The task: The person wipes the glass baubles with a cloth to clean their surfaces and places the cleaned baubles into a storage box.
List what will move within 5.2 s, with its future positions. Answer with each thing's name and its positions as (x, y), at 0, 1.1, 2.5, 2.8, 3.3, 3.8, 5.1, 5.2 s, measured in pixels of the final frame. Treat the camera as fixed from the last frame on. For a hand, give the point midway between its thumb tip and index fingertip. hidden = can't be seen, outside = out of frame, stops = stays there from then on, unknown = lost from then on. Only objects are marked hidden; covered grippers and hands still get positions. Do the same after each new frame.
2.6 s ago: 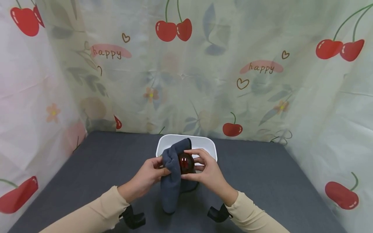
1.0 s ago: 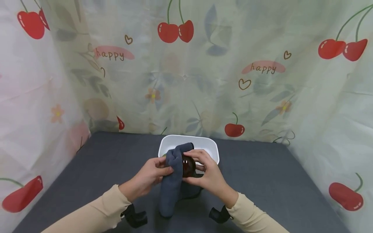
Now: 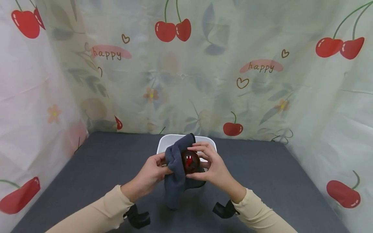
dark gray cloth: (176, 172) (177, 174) (173, 176) (176, 175) (175, 175) (172, 179) (173, 175) (173, 175)
dark red glass bauble: (191, 161) (193, 165) (190, 168) (190, 165) (191, 165) (189, 169) (187, 161) (188, 163)

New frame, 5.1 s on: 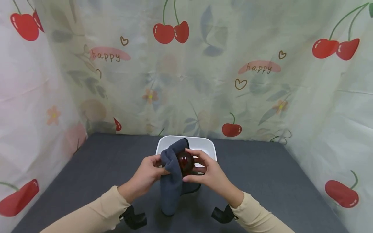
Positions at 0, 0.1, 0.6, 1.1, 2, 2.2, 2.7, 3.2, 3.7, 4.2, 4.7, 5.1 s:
dark red glass bauble: (185, 162) (187, 164) (185, 163) (186, 166) (187, 169) (187, 167) (186, 166) (186, 170) (186, 171) (185, 171) (184, 169) (187, 173)
right hand: (185, 162) (184, 163) (185, 162) (185, 164) (185, 168) (186, 166) (184, 166) (184, 169) (181, 170) (180, 169) (182, 168) (182, 171)

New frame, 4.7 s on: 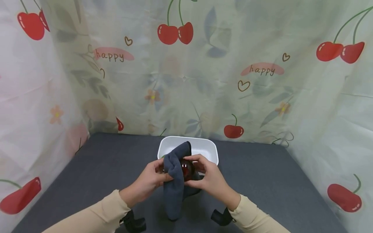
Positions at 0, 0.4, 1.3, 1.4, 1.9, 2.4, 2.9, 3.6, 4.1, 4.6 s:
dark gray cloth: (175, 179) (173, 181) (173, 178) (173, 179) (175, 176) (175, 177) (174, 176) (176, 175) (170, 177) (167, 177)
right hand: (185, 169) (185, 172) (184, 169) (182, 170) (184, 166) (185, 164) (189, 162) (189, 165) (184, 166) (180, 170)

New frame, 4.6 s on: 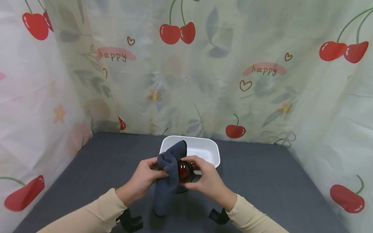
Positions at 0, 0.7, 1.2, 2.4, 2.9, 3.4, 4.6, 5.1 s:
dark gray cloth: (169, 176) (174, 179) (175, 173) (176, 178) (178, 181) (180, 178) (177, 173) (174, 178)
dark red glass bauble: (185, 172) (188, 172) (188, 168) (191, 171) (191, 173) (192, 169) (192, 166) (191, 171)
left hand: (172, 165) (176, 167) (177, 165) (178, 166) (180, 167) (180, 166) (179, 164) (178, 168)
right hand: (182, 170) (184, 170) (185, 167) (187, 169) (187, 170) (188, 168) (190, 165) (188, 170)

